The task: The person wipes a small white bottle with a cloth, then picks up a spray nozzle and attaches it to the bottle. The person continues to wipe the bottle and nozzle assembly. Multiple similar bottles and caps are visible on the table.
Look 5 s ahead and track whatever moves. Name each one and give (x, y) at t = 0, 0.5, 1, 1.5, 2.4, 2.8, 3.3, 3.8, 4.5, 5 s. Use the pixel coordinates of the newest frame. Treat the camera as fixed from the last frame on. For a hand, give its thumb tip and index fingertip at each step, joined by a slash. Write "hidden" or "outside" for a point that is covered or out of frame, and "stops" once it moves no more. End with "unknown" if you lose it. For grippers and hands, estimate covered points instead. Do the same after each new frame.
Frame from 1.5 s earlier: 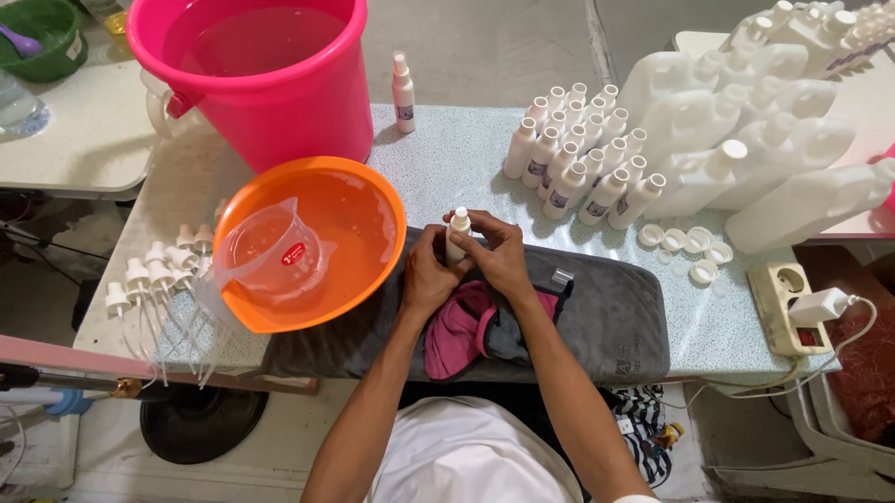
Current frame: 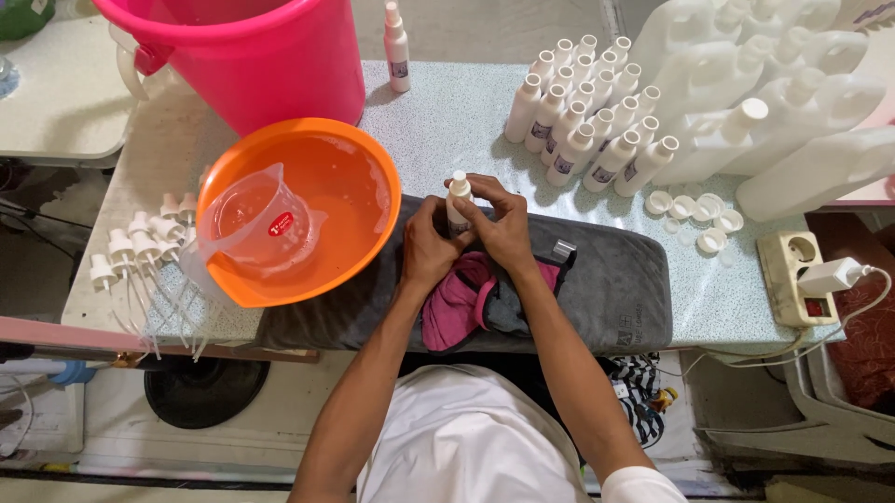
small white spray bottle: (459, 204) (469, 204) (461, 223) (468, 242) (468, 240) (462, 234) (481, 222) (483, 231) (494, 241) (494, 241)
clear plastic spray cap: (564, 250) (564, 250) (564, 250) (564, 250) (564, 250) (564, 250) (564, 250) (549, 218) (519, 213) (519, 212)
left hand: (472, 233)/(453, 213) (477, 232)/(471, 214) (478, 247)/(471, 252) (487, 260)/(469, 241) (489, 252)/(468, 254) (481, 246)/(470, 246) (510, 242)/(489, 249) (508, 243)/(488, 251) (512, 255)/(491, 254) (514, 253)/(497, 246)
right hand: (452, 201)/(455, 181) (489, 188)/(450, 170) (462, 208)/(447, 217) (435, 239)/(462, 253) (438, 211)/(466, 249) (440, 235)/(448, 192) (550, 262)/(571, 235) (557, 215)/(556, 194) (514, 218)/(521, 203) (557, 194)/(531, 162)

